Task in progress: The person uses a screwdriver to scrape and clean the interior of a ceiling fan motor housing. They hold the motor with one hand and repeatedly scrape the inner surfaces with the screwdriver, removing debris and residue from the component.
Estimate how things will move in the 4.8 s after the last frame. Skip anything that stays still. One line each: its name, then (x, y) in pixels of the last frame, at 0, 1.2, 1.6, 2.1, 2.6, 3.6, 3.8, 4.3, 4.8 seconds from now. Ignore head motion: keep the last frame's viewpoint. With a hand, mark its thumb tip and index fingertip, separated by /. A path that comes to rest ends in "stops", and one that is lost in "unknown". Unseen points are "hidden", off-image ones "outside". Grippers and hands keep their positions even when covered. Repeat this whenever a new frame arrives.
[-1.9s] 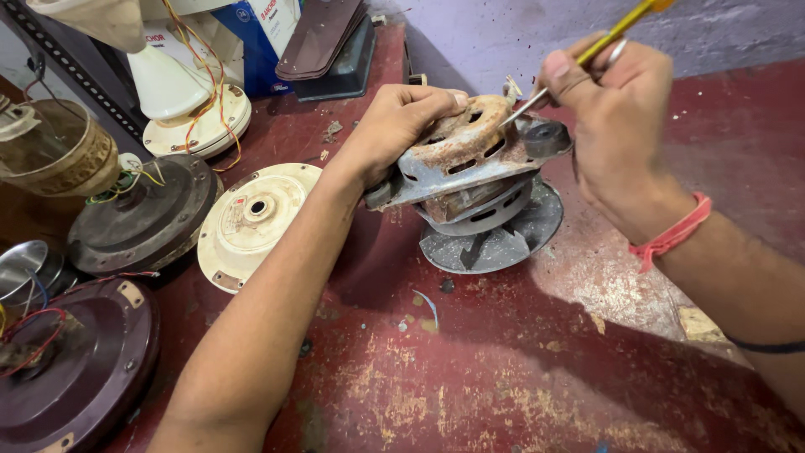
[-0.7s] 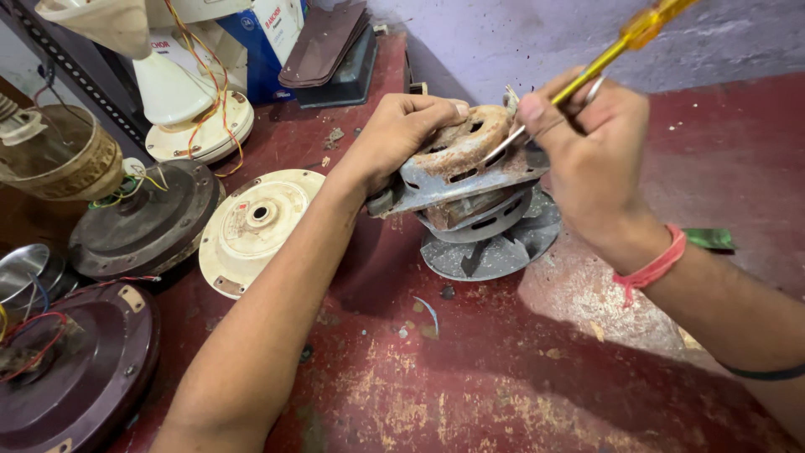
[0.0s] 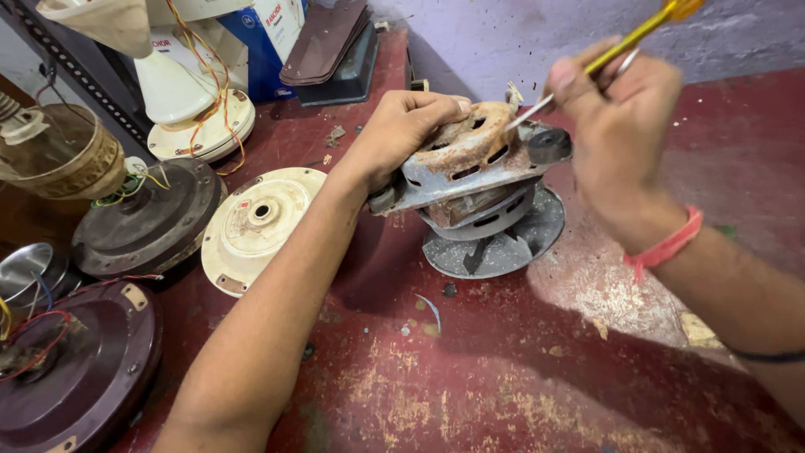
yellow-handled screwdriver: (626, 43) (615, 42) (605, 54) (600, 58) (611, 49) (623, 36) (617, 42) (610, 51) (596, 68)
right hand: (562, 73)/(556, 97) (544, 75)/(542, 103) (534, 88)/(537, 115) (532, 95)/(538, 126) (543, 77)/(543, 111) (552, 77)/(543, 102) (545, 77)/(543, 104) (535, 92)/(544, 121) (513, 109)/(526, 123)

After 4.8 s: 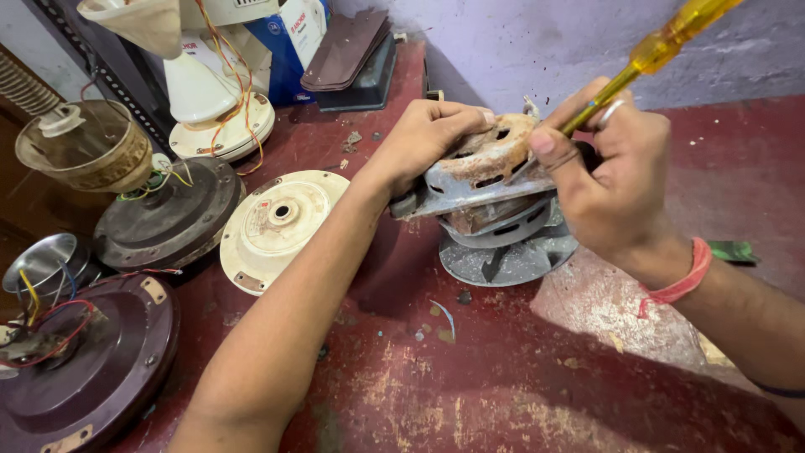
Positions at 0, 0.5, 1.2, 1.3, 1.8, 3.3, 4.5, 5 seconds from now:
yellow-handled screwdriver: (623, 81) (619, 70) (626, 67) (624, 83) (647, 62) (632, 45) (630, 37) (628, 40)
right hand: (538, 117)/(549, 131) (545, 108)/(550, 134) (560, 115)/(567, 134) (546, 120)/(556, 143) (576, 87)/(573, 115) (572, 76)/(567, 99) (569, 62)/(565, 88) (557, 65)/(555, 90)

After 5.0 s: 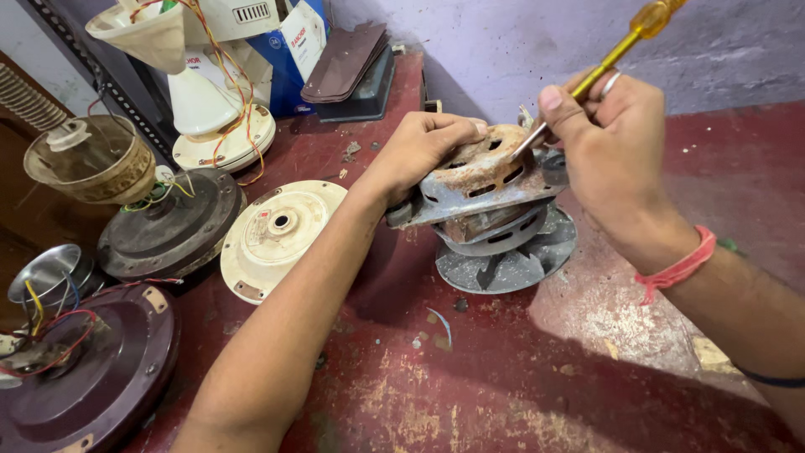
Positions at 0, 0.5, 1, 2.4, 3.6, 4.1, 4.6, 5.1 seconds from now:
yellow-handled screwdriver: (613, 58) (631, 58) (633, 62) (630, 82) (634, 66) (624, 73) (636, 70) (631, 67)
right hand: (546, 82)/(546, 105) (564, 86)/(559, 112) (560, 87)/(550, 114) (567, 108)/(560, 124) (577, 84)/(567, 105) (570, 87)/(558, 110) (578, 86)/(568, 110) (575, 84)/(559, 111)

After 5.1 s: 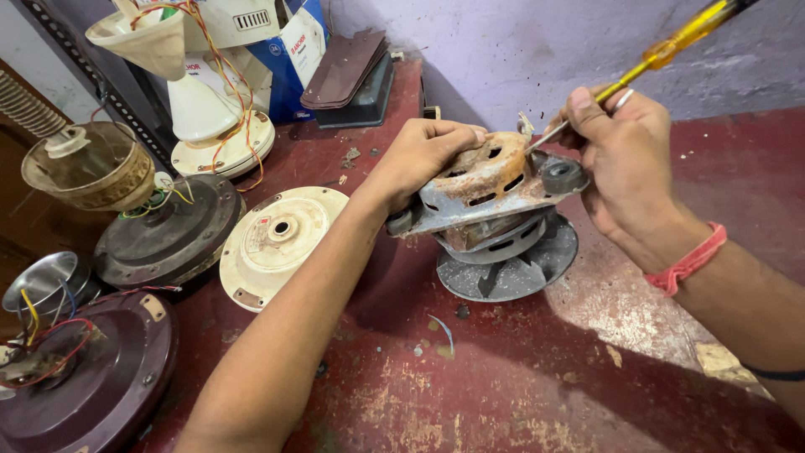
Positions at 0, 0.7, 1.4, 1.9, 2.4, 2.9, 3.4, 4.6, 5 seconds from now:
yellow-handled screwdriver: (631, 76) (631, 73) (628, 70) (625, 74) (633, 73) (617, 82) (611, 83) (610, 81) (627, 78)
right hand: (575, 92)/(560, 118) (575, 96)/(565, 115) (571, 98)/(564, 117) (566, 101)/(558, 119) (571, 97)/(565, 115) (553, 115)/(546, 139) (543, 130)/(543, 151) (536, 133)/(536, 158) (541, 109)/(537, 139)

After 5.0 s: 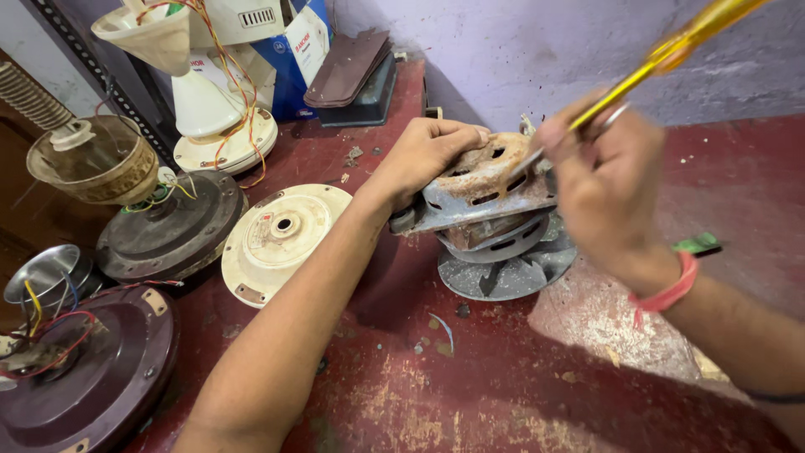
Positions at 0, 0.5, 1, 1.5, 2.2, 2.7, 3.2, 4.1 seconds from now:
yellow-handled screwdriver: (631, 82) (627, 81) (619, 96) (605, 107) (641, 79) (638, 76) (636, 84) (618, 112)
right hand: (546, 111)/(541, 140) (543, 119)/(540, 145) (536, 132)/(538, 157) (517, 148)/(529, 157) (530, 132)/(541, 152) (532, 133)/(543, 153) (532, 132)/(541, 149) (525, 143)/(536, 161)

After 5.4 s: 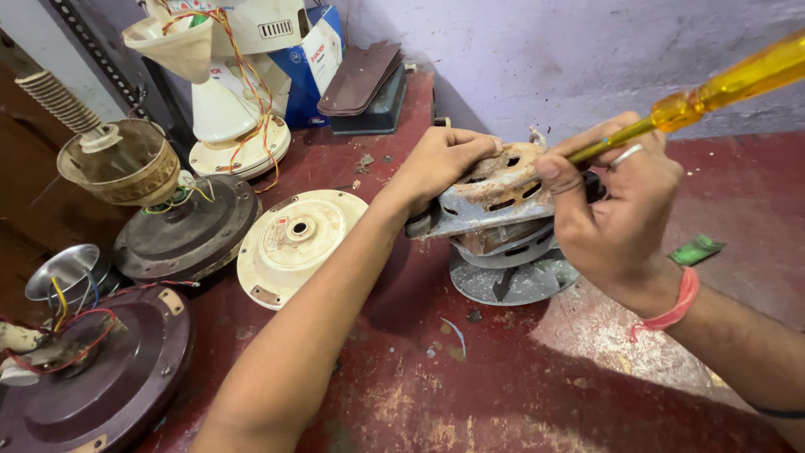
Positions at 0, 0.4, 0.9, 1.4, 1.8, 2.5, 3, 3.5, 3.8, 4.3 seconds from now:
yellow-handled screwdriver: (645, 126) (653, 99) (663, 89) (612, 78) (642, 62) (678, 86) (675, 85) (673, 89) (671, 91) (658, 89)
left hand: (496, 144)/(502, 156) (492, 142)/(498, 155) (488, 142)/(495, 156) (492, 145)/(496, 156) (493, 147)/(494, 150) (515, 153)/(505, 145) stops
right hand: (539, 153)/(553, 165) (557, 126)/(566, 144) (573, 106)/(579, 138) (549, 114)/(554, 133) (579, 102)/(579, 118) (599, 116)/(594, 142) (595, 117)/(599, 139) (605, 114)/(603, 135) (600, 124)/(599, 148) (596, 121)/(597, 145)

